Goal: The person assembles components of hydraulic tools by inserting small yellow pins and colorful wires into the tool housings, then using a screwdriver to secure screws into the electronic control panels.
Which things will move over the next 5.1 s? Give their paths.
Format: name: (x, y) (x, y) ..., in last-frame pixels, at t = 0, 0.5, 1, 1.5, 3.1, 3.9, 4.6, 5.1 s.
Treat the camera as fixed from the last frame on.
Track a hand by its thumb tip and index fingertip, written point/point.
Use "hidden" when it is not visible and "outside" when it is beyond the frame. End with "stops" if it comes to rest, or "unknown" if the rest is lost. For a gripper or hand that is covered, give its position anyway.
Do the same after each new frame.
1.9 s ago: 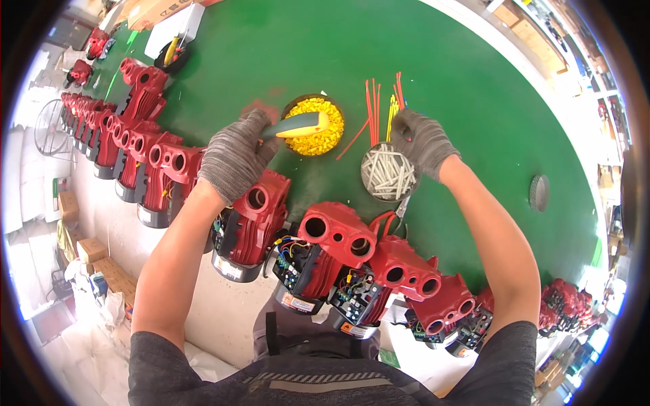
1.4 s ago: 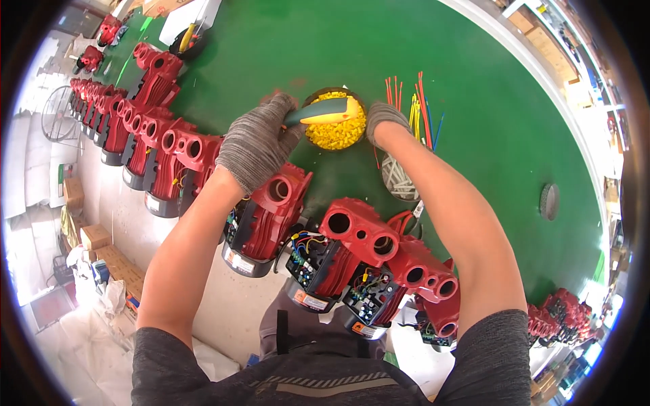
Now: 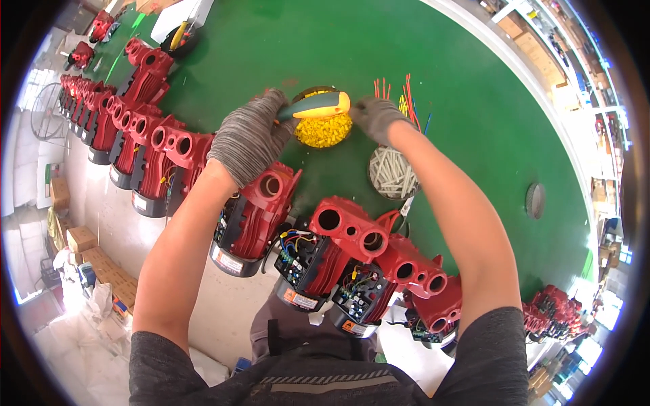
green and orange screwdriver: (306, 107) (305, 100) (317, 111) (277, 92) (388, 398) (439, 336) (441, 334) (435, 343)
black bowl of yellow caps: (322, 119) (322, 119) (363, 98) (473, 209) hidden (463, 248) stops
left hand: (290, 123)/(284, 105) (292, 116)/(283, 98) (292, 124)/(292, 104) (272, 112)/(258, 84) (363, 370)/(375, 363) (434, 313)/(445, 307) (427, 315)/(432, 317) (421, 324)/(430, 323)
right hand: (355, 111)/(362, 109) (387, 101)/(385, 102) (393, 115)/(391, 100) (489, 209)/(484, 201) outside/(415, 400) (429, 327)/(460, 326) (431, 327)/(441, 321) (426, 337)/(431, 333)

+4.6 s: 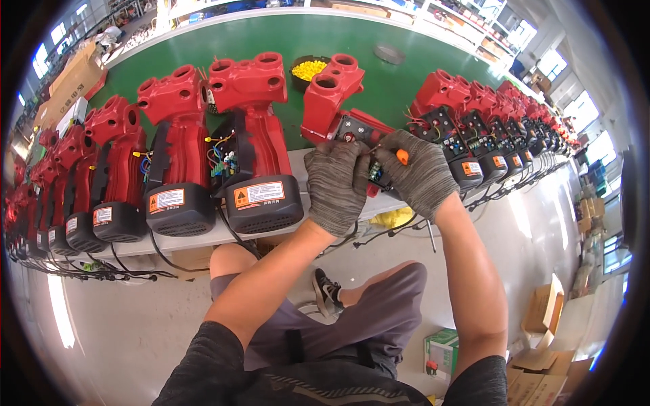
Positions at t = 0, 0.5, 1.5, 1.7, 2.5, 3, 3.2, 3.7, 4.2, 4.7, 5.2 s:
green and orange screwdriver: (403, 157) (411, 169) (403, 243) (407, 199) (416, 200) (421, 201) (418, 211) (410, 236) (414, 199) (417, 254) (420, 243)
left hand: (363, 160)/(366, 151) (376, 180)/(379, 165) (373, 176)/(378, 164) (372, 176)/(377, 164) (372, 176)/(376, 166) (375, 176)/(378, 165) (373, 177)/(377, 164) (374, 177)/(378, 165) (375, 176)/(377, 165) (355, 161)/(353, 151) (347, 158)/(344, 149)
right hand: (378, 158)/(385, 148) (390, 172)/(394, 170) (400, 173)/(391, 195) (399, 183)/(397, 168) (400, 188)/(391, 170) (399, 180)/(399, 183) (397, 184)/(394, 169) (399, 176)/(393, 196) (390, 183)/(389, 180) (393, 180)/(426, 160) (399, 166)/(421, 146)

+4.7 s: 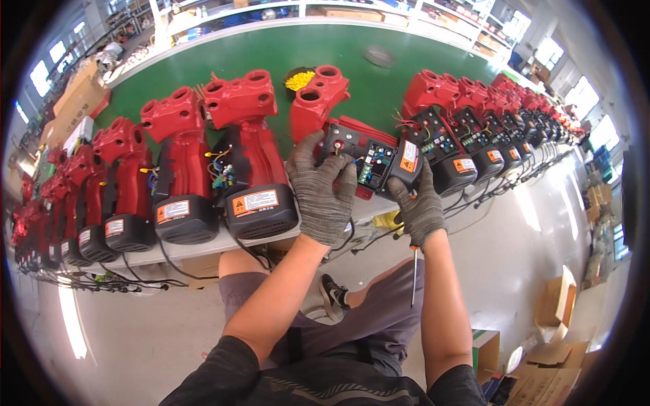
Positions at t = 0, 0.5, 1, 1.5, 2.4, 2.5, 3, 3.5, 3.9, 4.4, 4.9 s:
green and orange screwdriver: (415, 254) (418, 242) (424, 237) (467, 262) (455, 209) (453, 210) (409, 226) (423, 222) (428, 221) (425, 227) (427, 226)
left hand: (347, 167)/(344, 156) (339, 164)/(336, 156) (350, 174)/(351, 161) (352, 171)/(354, 161) (362, 175)/(357, 163) stops
right hand: (386, 182)/(420, 160) (391, 168)/(414, 147) (410, 186)/(418, 168) (504, 232)/(502, 216) (485, 206)/(519, 204) (481, 209)/(516, 205) (417, 245)/(434, 202) (442, 248)/(441, 220) (462, 249)/(450, 220) (444, 249)/(447, 224) (447, 247)/(449, 225)

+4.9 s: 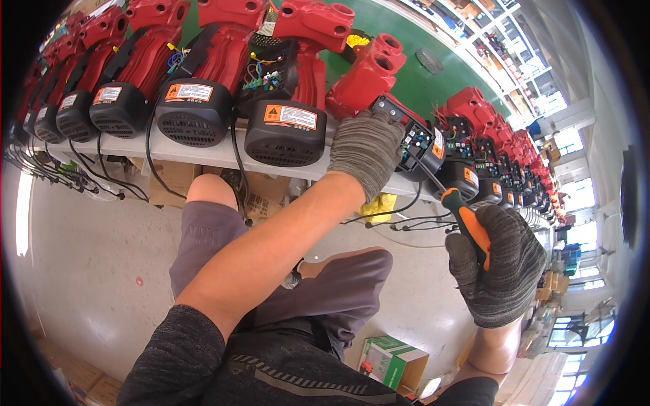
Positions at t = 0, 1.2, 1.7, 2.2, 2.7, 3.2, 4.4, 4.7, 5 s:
green and orange screwdriver: (458, 207) (456, 208) (454, 208) (454, 209) (453, 208) (455, 210) (453, 212) (455, 211) (499, 243)
right hand: (467, 234)/(481, 212) (460, 235)/(477, 209) (464, 238)/(474, 214) (464, 239)/(470, 212) (455, 238)/(466, 210) (463, 243)/(473, 217) (461, 242)/(459, 206) (464, 241)/(464, 207) (517, 236)/(534, 227)

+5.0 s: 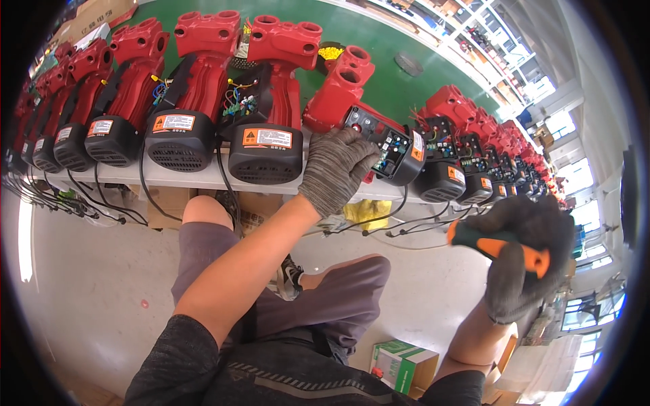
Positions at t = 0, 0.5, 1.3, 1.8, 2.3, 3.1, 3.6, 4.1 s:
green and orange screwdriver: (477, 240) (434, 235) (392, 230) hidden hidden (384, 227) (470, 266) (435, 293)
left hand: (374, 158)/(373, 150) (372, 162)/(374, 154) (369, 164)/(373, 156) (369, 163)/(372, 155) (368, 162)/(370, 154) (368, 166)/(370, 156) (363, 156)/(365, 149) (361, 154)/(361, 146)
right hand: (496, 231)/(513, 220) (388, 173)/(385, 154) (388, 170)/(382, 180) (384, 167)/(383, 167) (379, 176)/(383, 159) (385, 152)/(377, 167) (514, 202)/(505, 197) (464, 276)/(456, 276)

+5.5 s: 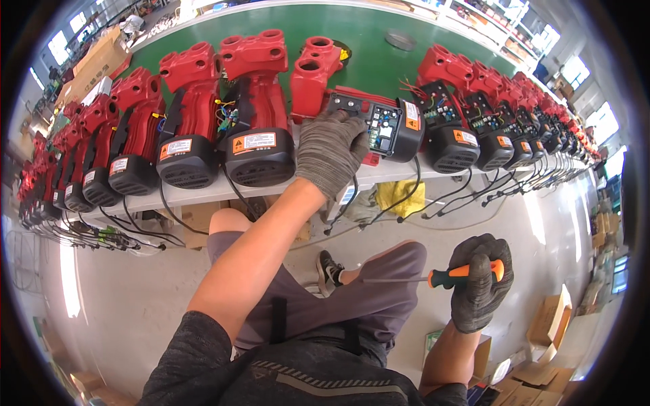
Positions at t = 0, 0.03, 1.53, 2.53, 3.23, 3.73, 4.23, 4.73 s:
green and orange screwdriver: (445, 277) (445, 274) (442, 159) (418, 167) (412, 177) stops
right hand: (475, 256)/(475, 255) (479, 256)/(480, 255) (467, 147)/(495, 159) (426, 186)/(441, 163) (433, 205)/(431, 179) (433, 207)/(431, 176) (433, 209)/(432, 179) (435, 211)/(429, 175)

